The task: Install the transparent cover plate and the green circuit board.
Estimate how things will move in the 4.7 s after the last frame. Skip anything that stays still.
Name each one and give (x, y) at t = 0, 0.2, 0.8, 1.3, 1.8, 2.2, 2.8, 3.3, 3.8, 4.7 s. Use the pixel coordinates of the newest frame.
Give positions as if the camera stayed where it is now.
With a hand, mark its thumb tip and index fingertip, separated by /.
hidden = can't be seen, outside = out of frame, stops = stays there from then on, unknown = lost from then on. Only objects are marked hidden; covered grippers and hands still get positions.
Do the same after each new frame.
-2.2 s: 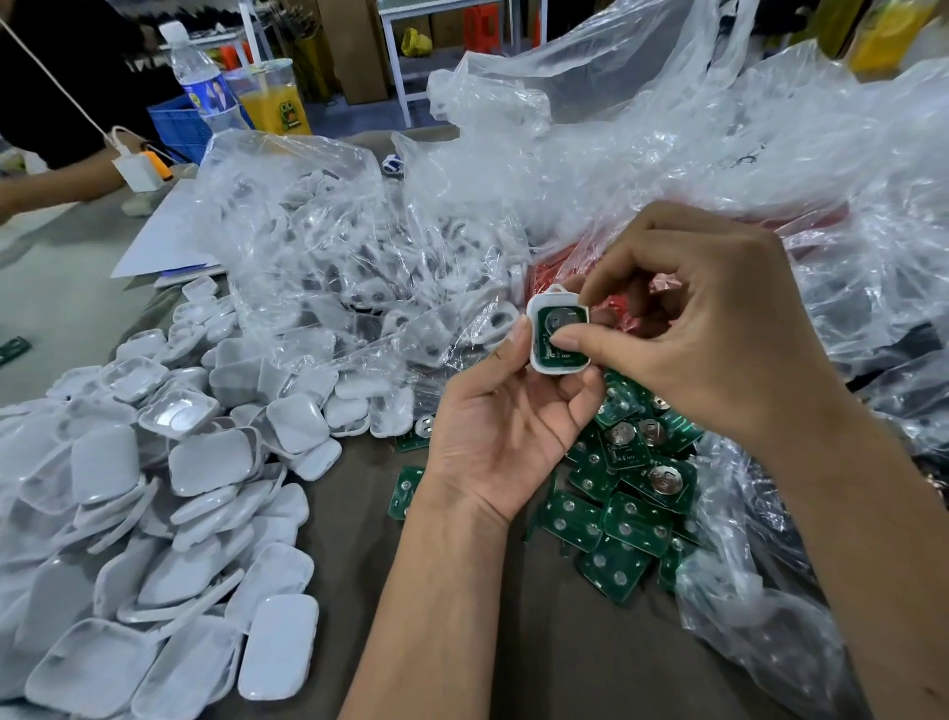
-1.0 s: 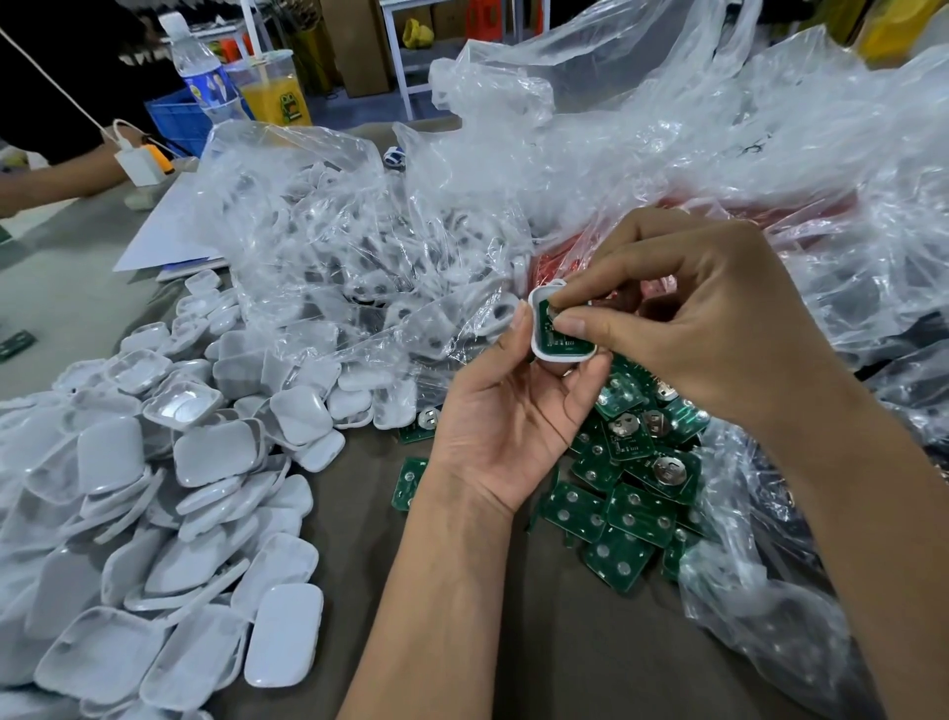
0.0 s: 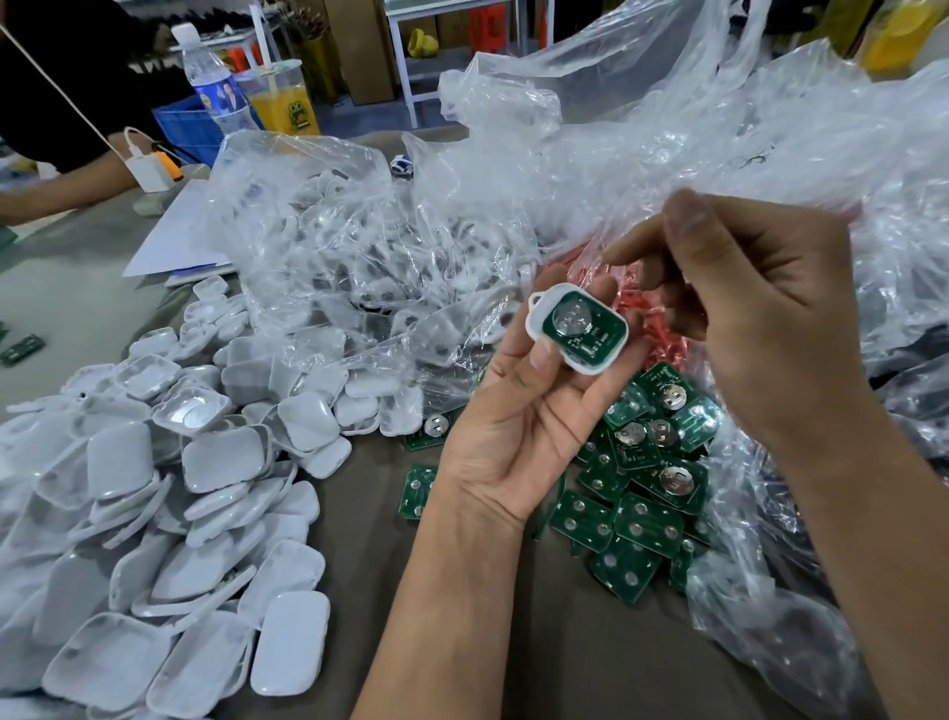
white plastic shell with loop: (577, 328) (575, 326) (559, 320) stops
green circuit board with coin cell: (583, 328) (584, 325) (569, 317) (576, 318) (568, 315) stops
left hand: (589, 347)/(585, 291) (598, 363)/(572, 286) (587, 357)/(553, 286) (595, 361)/(559, 289) (590, 354)/(552, 288) (592, 357)/(553, 288) (598, 365)/(564, 290) (593, 359)/(556, 287) stops
right hand: (668, 203)/(620, 258) (616, 248)/(606, 268) (561, 326)/(569, 299) (566, 336)/(577, 307) (562, 322)/(570, 308) (567, 325)/(570, 306) (566, 332)/(578, 310) (559, 331)/(568, 312) stops

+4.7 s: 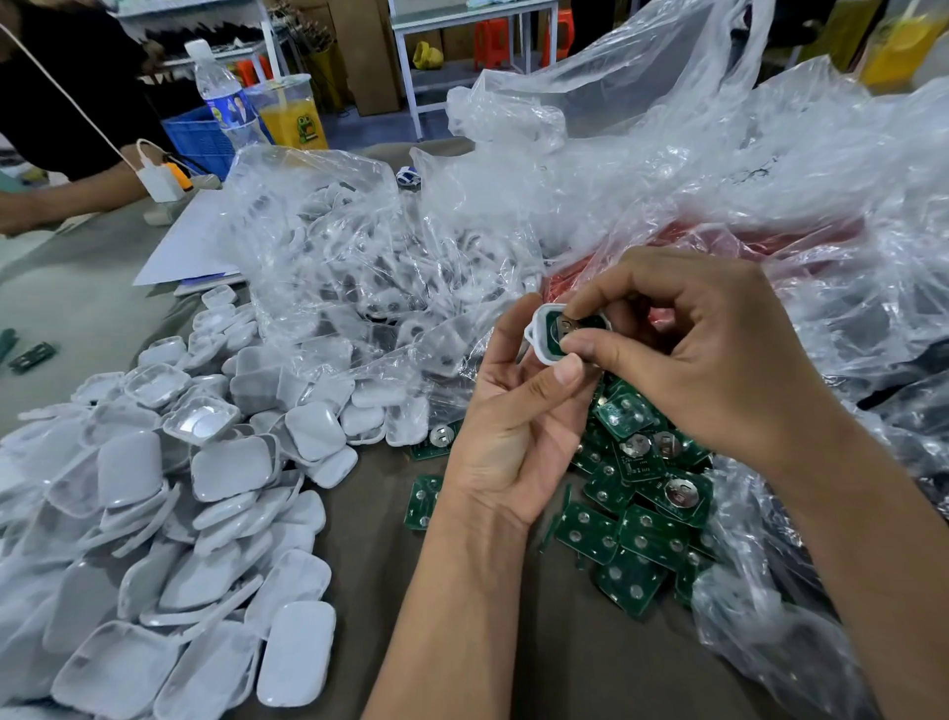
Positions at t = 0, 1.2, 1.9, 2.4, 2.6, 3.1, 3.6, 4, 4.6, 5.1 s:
white plastic shell with loop: (565, 333) (572, 333) (567, 331) (575, 331) (577, 332) (556, 328) (563, 333) (563, 336) (567, 337) (545, 326)
green circuit board with coin cell: (574, 330) (580, 332) (576, 330) (583, 330) (582, 331) (556, 331) (564, 338) (565, 340) (567, 341) (547, 326)
left hand: (597, 374)/(559, 303) (603, 373)/(570, 302) (597, 367)/(567, 300) (588, 368)/(568, 303) (591, 350)/(582, 308) (523, 316)/(585, 318) (536, 319)/(591, 321) (547, 322)/(590, 322) (550, 323)/(584, 320) (520, 318)/(566, 319)
right hand: (565, 340)/(573, 323) (574, 345)/(584, 326) (571, 337)/(575, 323) (577, 339)/(587, 320) (572, 336)/(592, 310) (579, 317)/(574, 298) (566, 335)/(574, 314) (564, 339)/(576, 317) (569, 340)/(583, 318) (584, 304)/(577, 318)

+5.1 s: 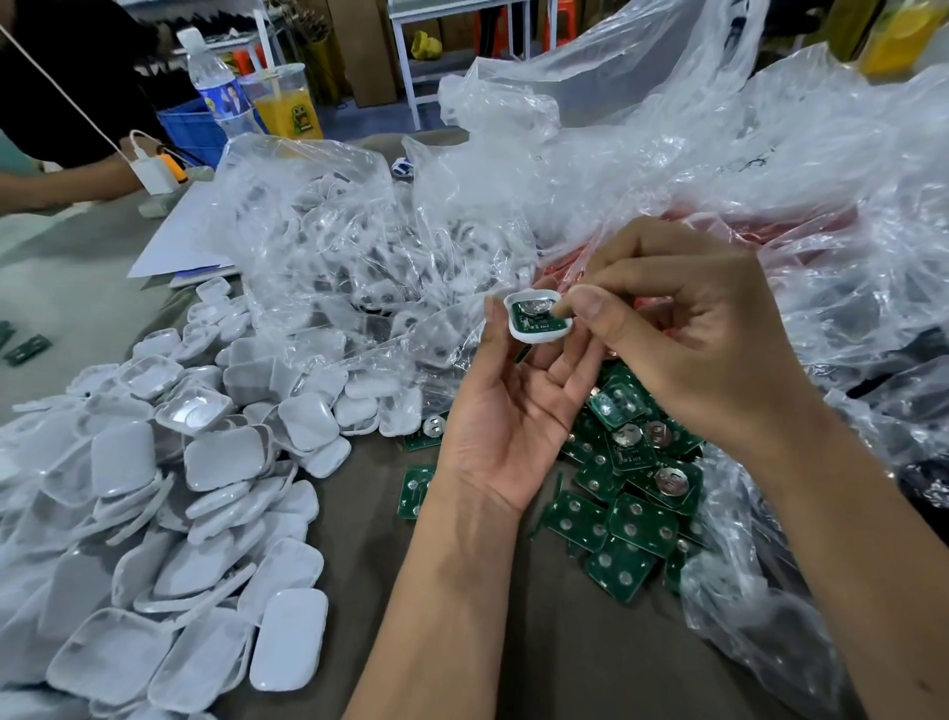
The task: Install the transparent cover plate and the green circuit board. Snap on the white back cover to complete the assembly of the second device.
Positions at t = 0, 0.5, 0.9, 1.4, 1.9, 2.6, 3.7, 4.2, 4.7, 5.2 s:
white plastic shell with loop: (537, 316) (541, 318) (545, 318) (540, 321) (535, 313) (517, 302) (246, 261) (483, 295) (500, 331) (504, 338)
green circuit board with coin cell: (538, 316) (541, 318) (546, 321) (542, 324) (535, 316) (519, 303) (245, 256) (486, 293) (493, 362) (483, 372)
white back cover: (289, 638) (289, 638) (289, 638) (289, 638) (289, 638) (289, 638) (361, 499) (593, 278) (583, 298) (568, 420)
left hand: (511, 308)/(558, 309) (514, 309)/(568, 314) (516, 309)/(569, 306) (528, 313)/(566, 308) (513, 308)/(554, 296) (508, 302)/(529, 280) (207, 273)/(263, 258) (456, 303)/(485, 286) (511, 324)/(506, 292) (441, 293)/(500, 296)
right hand: (574, 294)/(568, 308) (572, 309)/(570, 333) (573, 302)/(556, 303) (562, 303)/(559, 322) (602, 269)/(563, 283) (611, 255)/(574, 272) (377, 524)/(368, 466) (602, 282)/(589, 247) (600, 281)/(577, 269) (547, 372)/(549, 395)

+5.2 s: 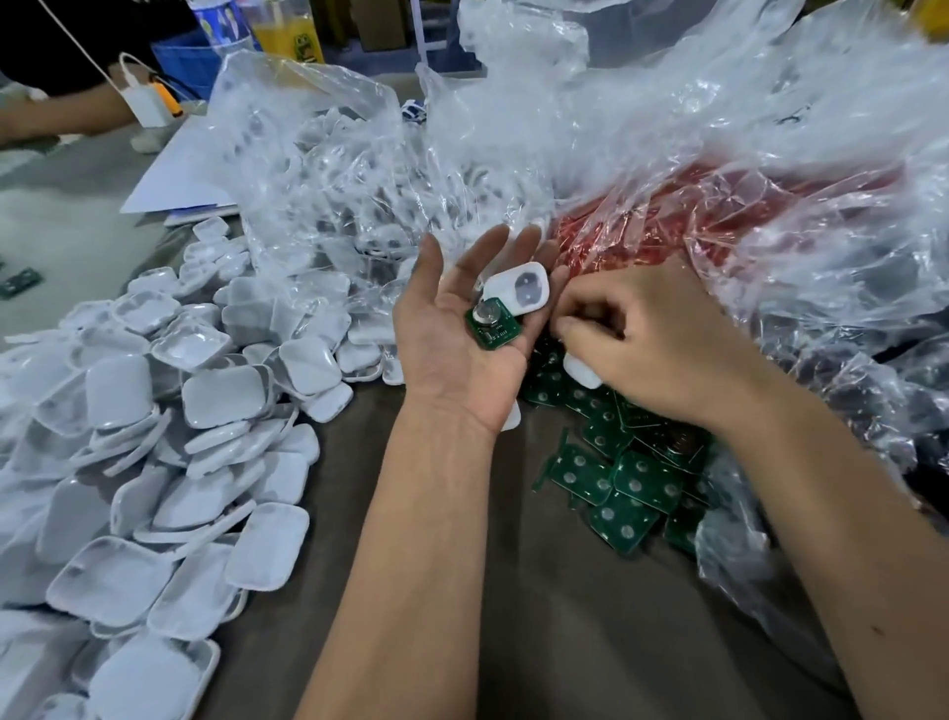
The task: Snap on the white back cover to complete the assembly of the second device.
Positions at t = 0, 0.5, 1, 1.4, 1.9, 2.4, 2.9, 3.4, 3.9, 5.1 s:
white plastic shell with loop: (516, 288) (513, 285) (533, 305) (538, 307) (539, 303) (554, 300) (562, 309) (532, 314) (533, 311) (542, 309)
green circuit board with coin cell: (492, 322) (503, 316) (558, 284) (552, 295) (544, 303) (554, 302) (562, 309) (533, 314) (536, 311) (546, 309)
white back cover: (583, 368) (578, 412) stops
left hand: (452, 236)/(514, 243) (443, 243)/(507, 240) (454, 263)/(527, 248) (492, 302)/(511, 267) (498, 304)/(514, 263) (503, 298)/(522, 255) (525, 293)/(564, 304) (522, 321)/(546, 305) (518, 307)/(537, 296) (533, 318)/(553, 290)
right hand: (559, 325)/(559, 348) (492, 329)/(532, 329) (563, 267)/(571, 253) (564, 274)/(576, 278) (553, 284)/(564, 282) (541, 300)/(576, 272) (552, 303)/(564, 285) (557, 310)/(555, 299) (554, 314)/(561, 302) (551, 325)/(564, 301)

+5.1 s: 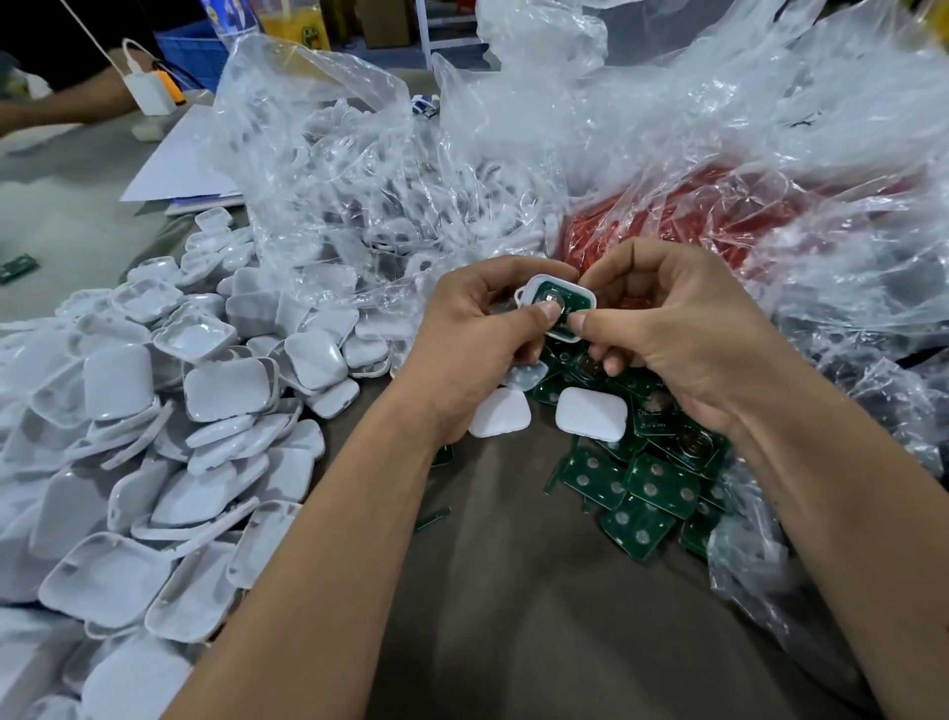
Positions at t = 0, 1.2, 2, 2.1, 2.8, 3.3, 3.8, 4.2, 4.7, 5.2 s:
white plastic shell with loop: (556, 307) (551, 289) (562, 303) (561, 302) (541, 285) (531, 275) (522, 265) (527, 269) (559, 281) (563, 278)
green circuit board with coin cell: (560, 307) (555, 289) (565, 301) (564, 301) (544, 284) (534, 272) (525, 262) (530, 268) (562, 279) (566, 275)
white back cover: (592, 414) (592, 414) (592, 414) (592, 414) (592, 414) (598, 412) (570, 320) (582, 290) (607, 252) (625, 234)
left hand: (546, 316)/(568, 289) (540, 298)/(560, 265) (590, 334)/(570, 291) (588, 332)/(568, 289) (566, 315)/(543, 271) (556, 297)/(533, 258) (550, 281)/(530, 254) (561, 289)/(534, 253) (585, 310)/(557, 251) (592, 296)/(561, 262)
right hand: (565, 324)/(579, 300) (585, 264)/(588, 282) (578, 278)/(572, 271) (569, 284)/(564, 283) (576, 316)/(595, 337) (572, 446)/(557, 389) (576, 365)/(558, 303) (587, 319)/(568, 237) (623, 250)/(611, 218) (643, 226)/(646, 215)

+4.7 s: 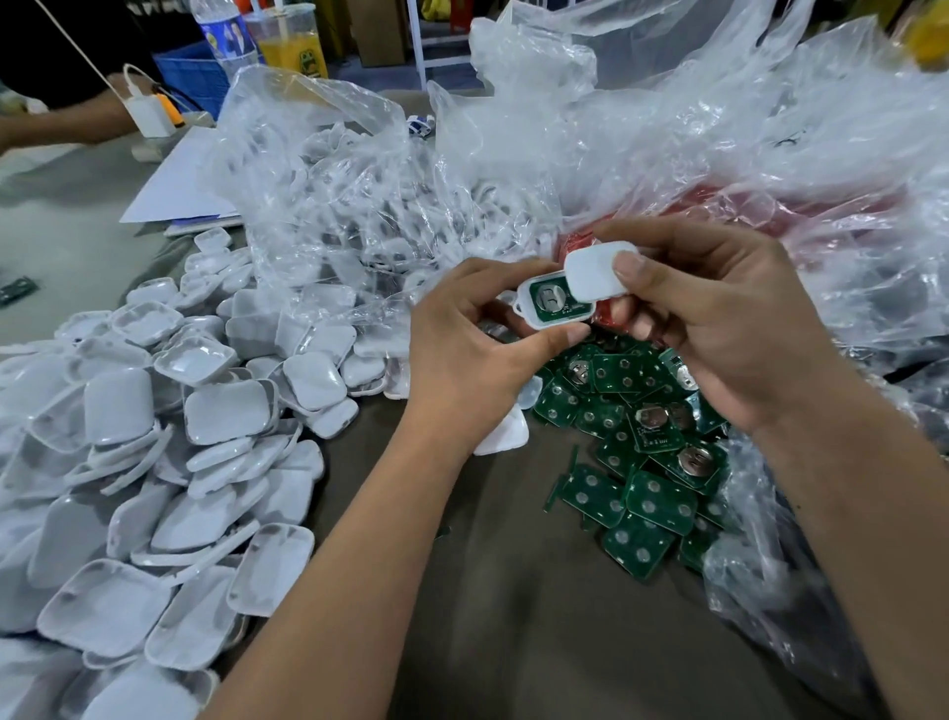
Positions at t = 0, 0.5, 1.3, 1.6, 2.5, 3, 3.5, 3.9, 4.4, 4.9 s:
white plastic shell with loop: (555, 300) (559, 297) (561, 308) (566, 308) (577, 319) (583, 308) (571, 317) (570, 319) (565, 311) (569, 311)
white back cover: (601, 272) (618, 253) (571, 291) (567, 299) (579, 313) (584, 302) (572, 311) stops
left hand: (581, 328)/(552, 271) (587, 315)/(556, 281) (593, 315)/(563, 272) (598, 321)/(569, 280) (609, 340)/(594, 289) (577, 329)/(577, 283) (571, 333)/(573, 300) (569, 330)/(571, 302) (531, 297)/(540, 305) (547, 300)/(544, 308)
right hand: (617, 270)/(604, 239) (636, 246)/(638, 236) (585, 272)/(584, 252) (583, 281)/(579, 260) (575, 304)/(590, 303) (589, 302)/(601, 294) (580, 305)/(579, 297) (580, 302)/(579, 293) (575, 298)/(584, 292) (578, 279)/(582, 282)

